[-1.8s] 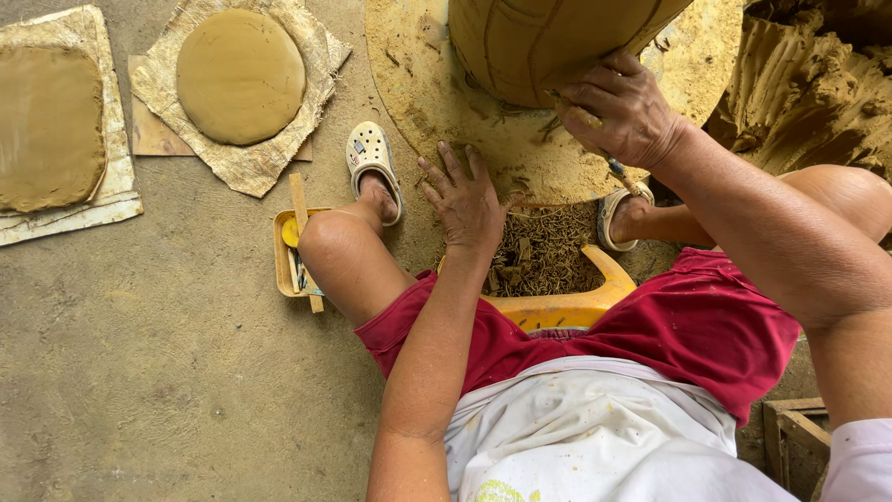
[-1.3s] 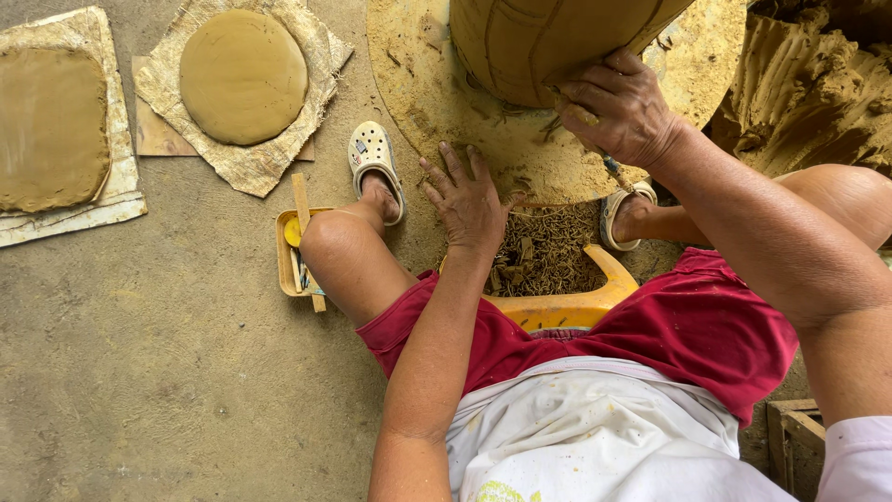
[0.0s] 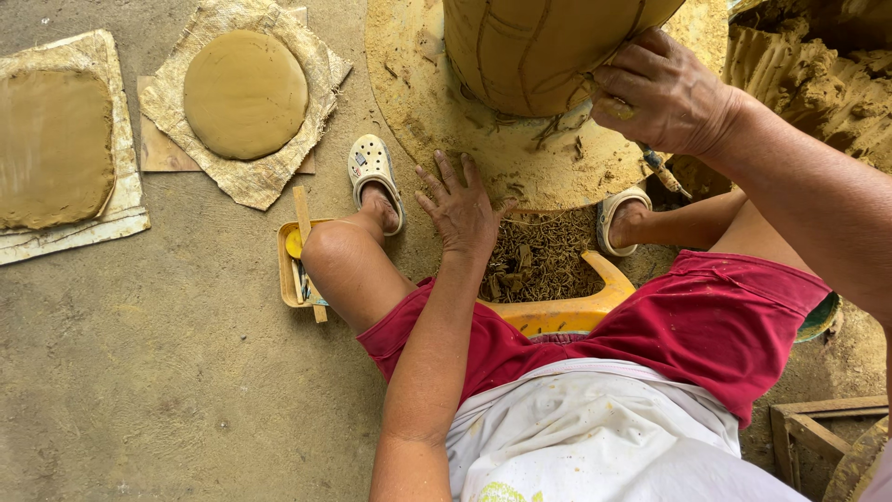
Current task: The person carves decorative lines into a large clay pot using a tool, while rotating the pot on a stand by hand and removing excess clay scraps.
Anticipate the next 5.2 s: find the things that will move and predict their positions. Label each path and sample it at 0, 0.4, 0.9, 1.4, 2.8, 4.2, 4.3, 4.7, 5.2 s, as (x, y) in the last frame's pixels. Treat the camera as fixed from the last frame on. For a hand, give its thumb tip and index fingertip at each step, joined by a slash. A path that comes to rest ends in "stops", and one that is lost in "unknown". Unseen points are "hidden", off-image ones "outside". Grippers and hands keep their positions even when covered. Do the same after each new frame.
thin clay carving tool: (640, 145) (643, 145) (602, 243) (618, 196) (571, 117) (572, 132) (567, 134) (557, 123) (554, 124)
left hand: (517, 204)/(462, 155) (518, 203)/(462, 156) (536, 196)/(536, 182) (518, 197)/(475, 143) (513, 207)/(472, 158) (515, 211)/(476, 160) stops
right hand: (595, 107)/(606, 103) (605, 111)/(607, 103) (549, 221)/(548, 213) (577, 168)/(559, 149) (568, 104)/(563, 102) (577, 130)/(578, 143) (568, 127)/(571, 137) (558, 124)/(563, 118) (559, 120)/(559, 120)

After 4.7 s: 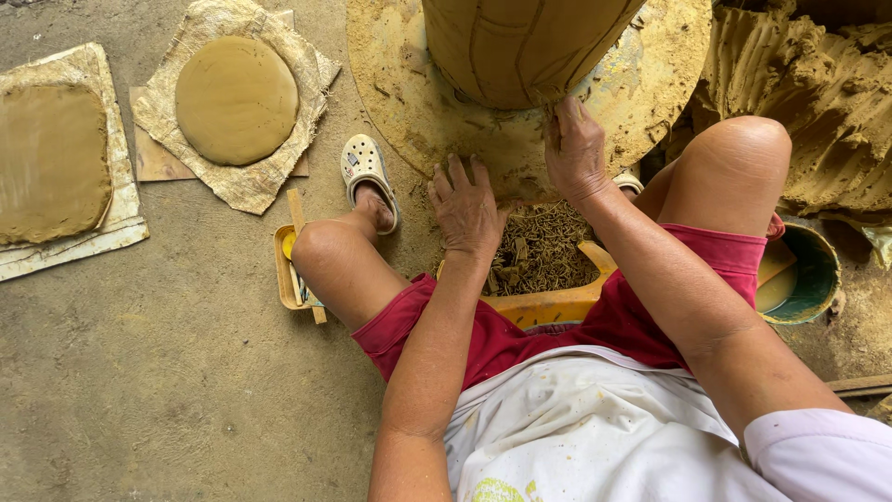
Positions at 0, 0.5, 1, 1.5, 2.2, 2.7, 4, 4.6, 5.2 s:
thin clay carving tool: (553, 119) (551, 119) (567, 118) (629, 136) (602, 227) (638, 122) (634, 110) (640, 162) (560, 213)
left hand: (505, 214)/(472, 159) (509, 212)/(474, 160) (523, 208)/(475, 162) (514, 213)/(487, 165) (533, 202)/(528, 189) (501, 194)/(456, 146) (504, 196)/(462, 150) (507, 181)/(507, 169) (524, 225)/(520, 220)
right hand: (554, 119)/(559, 114) (555, 115)/(555, 115) (572, 119)/(574, 120) (594, 115)/(601, 119) (546, 213)/(535, 203) (583, 92)/(589, 91) (572, 103)/(579, 101) (591, 156)/(583, 161) (556, 286)/(541, 274)

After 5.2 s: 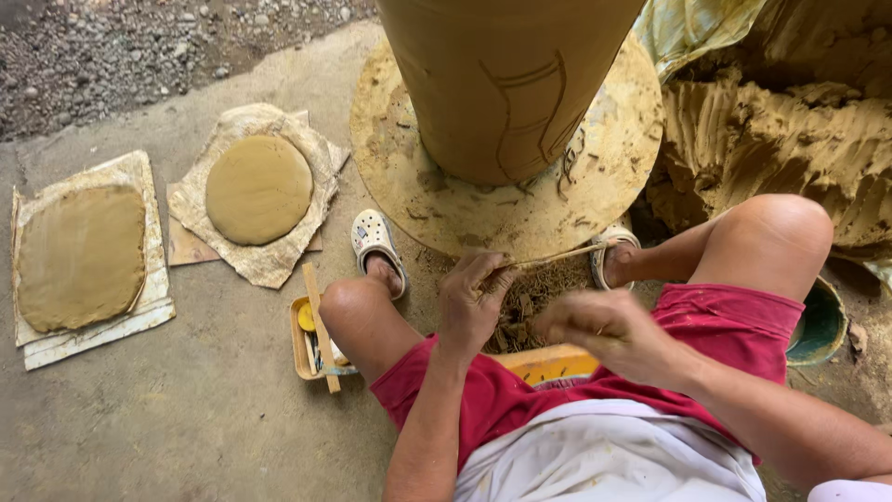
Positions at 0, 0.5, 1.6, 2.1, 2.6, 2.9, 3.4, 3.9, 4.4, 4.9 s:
large clay pot: (502, 81) (502, 81) (502, 106) (506, 113) stops
thin clay carving tool: (546, 259) (549, 276) (676, 163) (626, 202) (610, 180) (604, 166) (598, 161) (597, 160) (605, 154) (632, 144)
left hand: (516, 272)/(511, 268) (528, 271)/(530, 269) (437, 241)/(429, 199) (484, 242)/(436, 201) (484, 243)/(437, 202) (495, 256)/(444, 203) stops
right hand: (549, 327)/(535, 316) (558, 291)/(548, 272) (661, 170)/(644, 170) (568, 189)/(561, 174) (553, 158)/(565, 160) (552, 140)/(546, 146) (560, 144)/(545, 142) (561, 145)/(547, 144) (564, 136)/(550, 133) (572, 118)/(564, 121)

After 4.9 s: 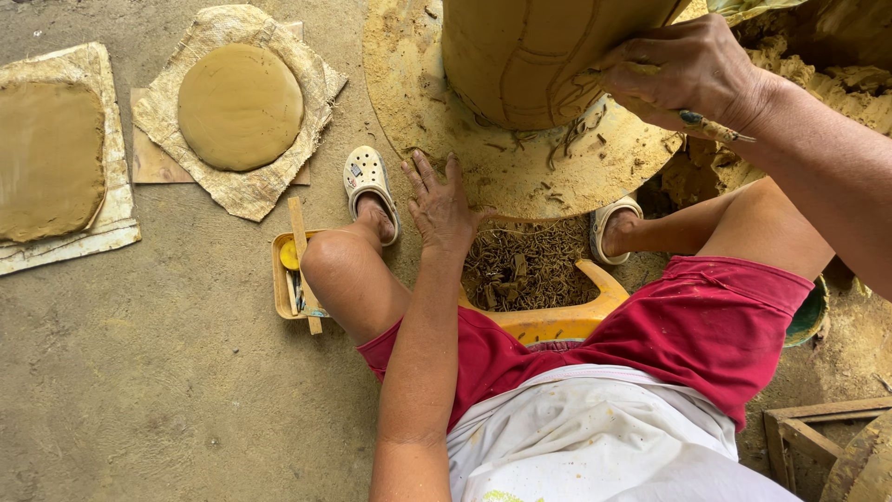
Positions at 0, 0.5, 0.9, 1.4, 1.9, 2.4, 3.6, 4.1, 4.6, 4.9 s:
large clay pot: (546, 53) (546, 53) (546, 53) (546, 53) (546, 53) (546, 53) (546, 53) (546, 53) (529, 40) (522, 38)
round pottery turntable: (534, 155) (534, 155) (534, 155) (534, 155) (534, 155) (534, 155) (534, 155) (534, 155) (517, 155) (507, 159)
thin clay carving tool: (676, 112) (711, 117) (634, 150) (624, 156) (616, 158) (645, 156) (654, 207) (618, 237) (608, 255) (632, 190)
left hand: (496, 214)/(449, 155) (489, 214)/(449, 157) (493, 215)/(445, 154) (486, 214)/(448, 157) (489, 214)/(447, 154) (491, 216)/(446, 155) (488, 216)/(441, 160) (541, 230)/(543, 217) (519, 239)/(497, 210) (475, 204)/(444, 155)
right hand: (614, 74)/(606, 76) (646, 72)/(648, 75) (585, 116)/(576, 117) (589, 124)/(581, 121) (586, 131)/(578, 121) (594, 116)/(600, 108) (598, 161)/(590, 151) (565, 228)/(564, 224) (610, 203)/(598, 181) (610, 158)/(597, 144)

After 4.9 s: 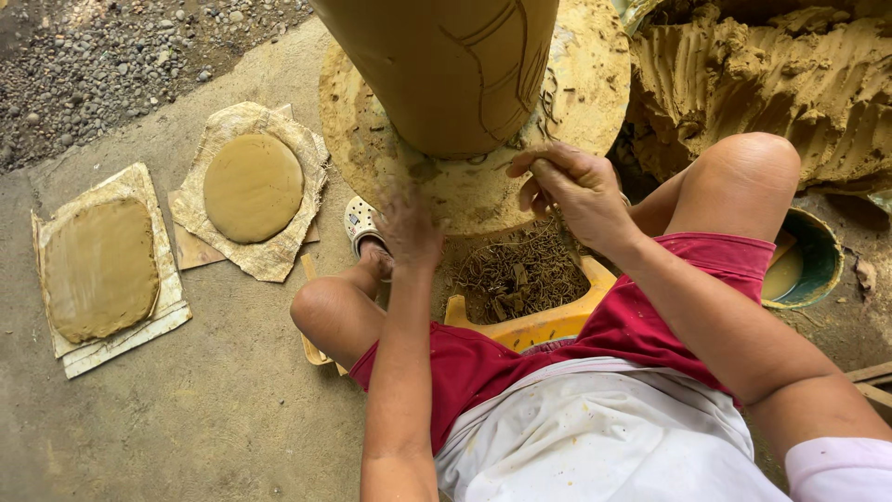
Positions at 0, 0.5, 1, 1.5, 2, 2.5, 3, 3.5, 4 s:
large clay pot: (446, 70) (442, 63) (439, 56) stops
thin clay carving tool: (564, 188) (523, 151) (530, 142) (556, 123) (557, 112) (528, 128) (555, 130) (556, 118) (539, 130)
left hand: (455, 224)/(416, 186) (481, 225)/(426, 185) (490, 235)/(451, 191) (478, 238)/(450, 192) (489, 235)/(446, 189) stops
right hand: (536, 164)/(520, 154) (520, 121)/(518, 107) (530, 104)/(532, 76) (549, 82)/(544, 57) (552, 70)/(548, 48) (525, 97)/(525, 71) (554, 93)/(553, 65) (553, 82)/(554, 53) (535, 90)/(537, 64)

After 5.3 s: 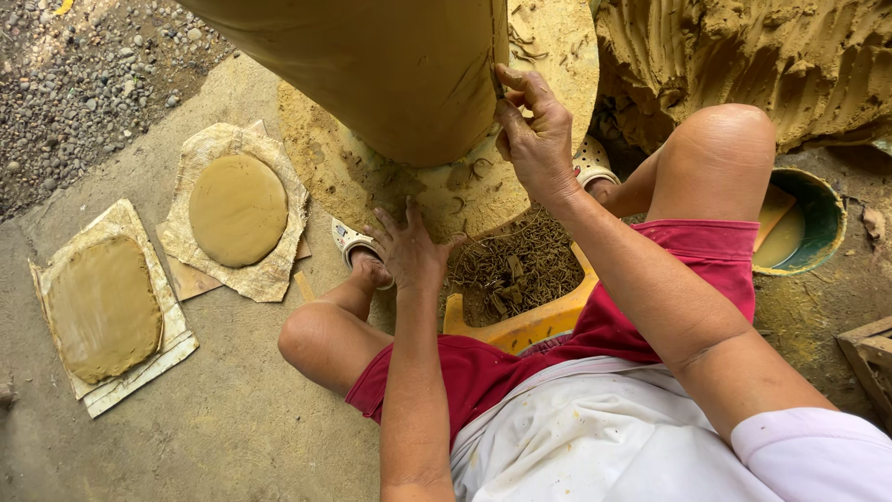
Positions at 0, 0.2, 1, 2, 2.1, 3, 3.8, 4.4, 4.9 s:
thin clay carving tool: (500, 95) (500, 98) (496, 124) (506, 116) (499, 131) (502, 145) (506, 101) (505, 115) (499, 132)
right hand: (501, 105)/(497, 71) (498, 106)/(494, 72) (497, 130)/(488, 103) (503, 119)/(495, 107) (500, 136)/(492, 120) (505, 145)/(495, 130) (507, 104)/(500, 80) (500, 120)/(495, 95) (495, 139)/(489, 116)

